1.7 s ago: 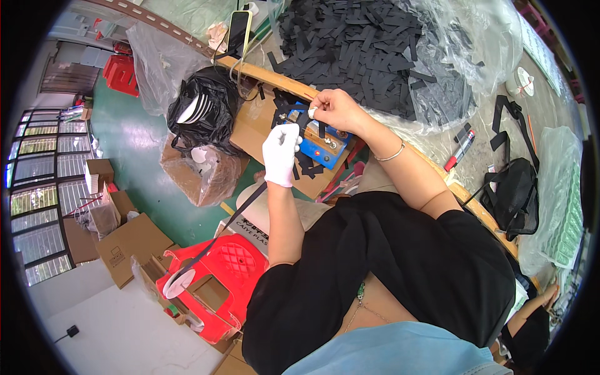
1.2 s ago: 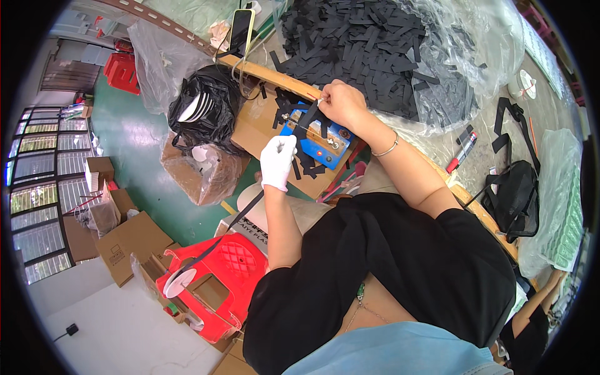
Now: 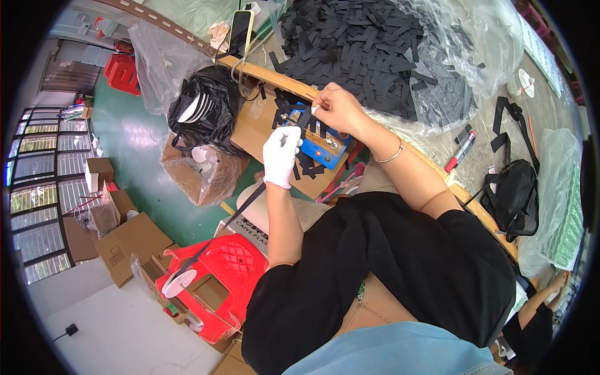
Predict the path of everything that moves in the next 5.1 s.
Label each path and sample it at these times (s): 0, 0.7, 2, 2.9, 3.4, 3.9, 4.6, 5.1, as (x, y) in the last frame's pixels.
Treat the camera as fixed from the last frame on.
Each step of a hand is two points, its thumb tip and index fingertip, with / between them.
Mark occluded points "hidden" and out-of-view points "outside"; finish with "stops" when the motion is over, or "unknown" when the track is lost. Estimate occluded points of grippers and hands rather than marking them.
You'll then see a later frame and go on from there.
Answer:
left hand: (296, 132)/(298, 132) (292, 133)/(294, 133) (294, 129)/(296, 129) (286, 136)/(287, 137) (290, 130)/(292, 131) (289, 138)/(290, 140) (289, 134)/(291, 134) (293, 134)/(293, 135)
right hand: (316, 112)/(317, 109) (316, 104)/(319, 109) (313, 115)/(316, 113) (321, 104)/(326, 95) (313, 112)/(313, 108) (322, 104)/(325, 102) (316, 107)/(323, 101) (319, 108)/(322, 106)

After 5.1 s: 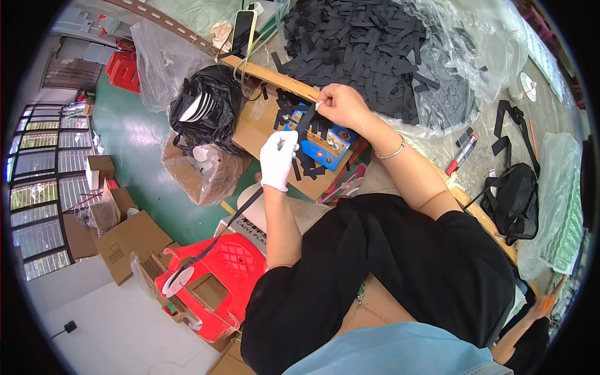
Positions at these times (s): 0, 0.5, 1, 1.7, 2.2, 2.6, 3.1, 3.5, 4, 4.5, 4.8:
right hand: (321, 109)/(324, 107) (324, 104)/(327, 101) (318, 110)/(318, 98) (318, 112)/(321, 110) (324, 105)/(327, 104) (322, 109)/(324, 101) (313, 117)/(315, 116) (324, 105)/(328, 103) (321, 103)/(328, 99) (317, 110)/(319, 105) (315, 118)/(317, 116)

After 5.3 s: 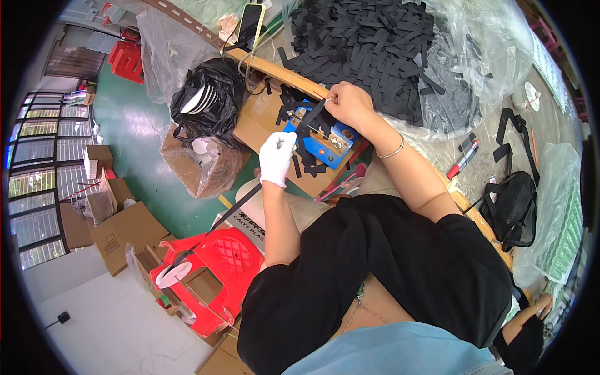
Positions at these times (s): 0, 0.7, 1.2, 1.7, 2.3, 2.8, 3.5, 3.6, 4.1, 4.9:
long black ribbon: (249, 195) (253, 191) (247, 199) (247, 197) (252, 195) (248, 196) (250, 207) (250, 208) (258, 194) (256, 206)
left hand: (294, 136)/(294, 139) (297, 126)/(298, 127) (292, 138)/(292, 143) (286, 136)/(289, 137) (295, 129)/(297, 130) (294, 137)/(294, 139) (293, 143)/(295, 145) (293, 145)/(296, 147) (307, 133)/(305, 135) (300, 137)/(300, 142)
right hand: (330, 104)/(335, 102) (315, 111)/(318, 112) (330, 102)/(334, 101) (329, 103)/(334, 95) (324, 111)/(323, 103) (328, 104)/(333, 103) (333, 96)/(337, 93) (335, 94)/(337, 91) (331, 109)/(330, 108) (336, 99)/(340, 101)

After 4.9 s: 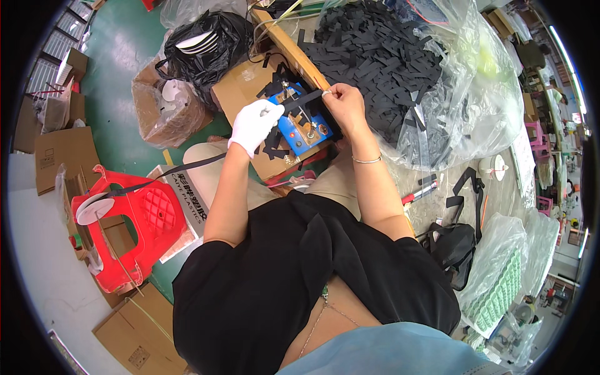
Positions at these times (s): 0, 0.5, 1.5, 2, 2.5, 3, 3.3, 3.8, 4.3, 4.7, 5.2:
long black ribbon: (208, 160) (212, 159) (223, 147) (213, 151) (212, 150) (218, 156) (221, 157) (213, 157) (215, 157) (219, 148) (214, 152)
left hand: (283, 110)/(279, 116) (283, 111)/(279, 116) (298, 105)/(296, 111) (284, 112)/(281, 119) (285, 108)/(284, 113) (295, 106)/(294, 111) (300, 105)/(298, 110) (285, 113)/(282, 118) (281, 114)/(277, 119) (294, 107)/(293, 112) (287, 113)/(285, 118)
right hand: (329, 94)/(331, 98) (329, 96)/(332, 98) (326, 100)/(326, 101) (329, 97)/(332, 99) (326, 97)/(334, 97) (331, 97)/(334, 94) (318, 103)/(319, 104) (332, 99)/(334, 100) (329, 100)/(334, 101) (321, 100)/(322, 102) (330, 99)/(332, 100)

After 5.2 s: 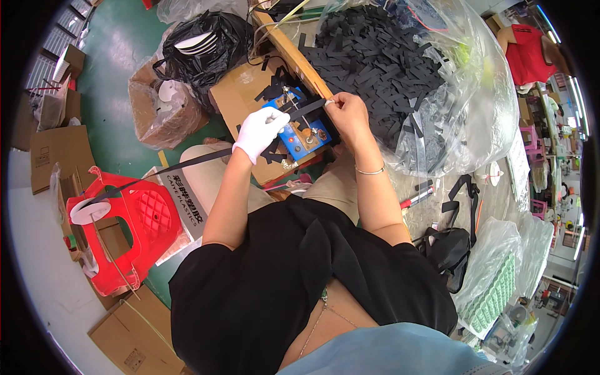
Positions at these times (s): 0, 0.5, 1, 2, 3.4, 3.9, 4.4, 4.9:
left hand: (287, 118)/(284, 123) (284, 120)/(276, 122) (299, 111)/(297, 115) (282, 122)/(274, 126) (284, 123)/(281, 128) (294, 112)/(294, 117) stops
right hand: (330, 105)/(332, 105) (329, 106)/(333, 107) (322, 107)/(322, 108) (330, 106)/(334, 108) (331, 106)/(335, 107) (321, 104)/(325, 108) (331, 100)/(338, 89) (327, 104)/(330, 97)

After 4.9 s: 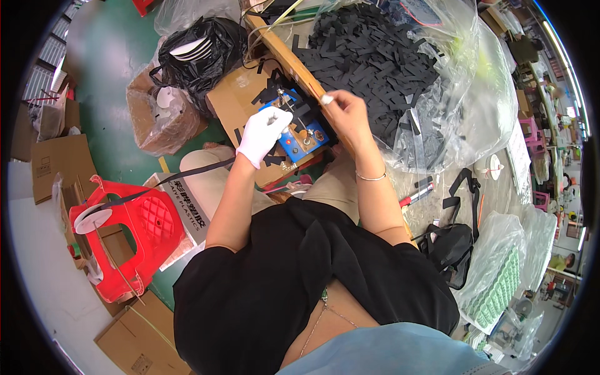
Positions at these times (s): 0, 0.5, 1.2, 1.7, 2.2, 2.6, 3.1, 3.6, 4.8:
left hand: (290, 118)/(289, 122) (295, 119)/(295, 123) (282, 127)/(280, 132) (280, 128)/(278, 133) (295, 119)/(295, 123) (289, 120)/(289, 124) (291, 120)/(292, 123) (286, 126)/(283, 132) (286, 126)/(283, 131)
right hand: (323, 105)/(326, 97) (319, 111)/(319, 112) (330, 108)/(333, 109) (329, 108)/(335, 107) (317, 112)/(318, 112) (324, 106)/(326, 109) (322, 109)/(322, 111) (332, 111)/(335, 113) (329, 108)/(332, 110)

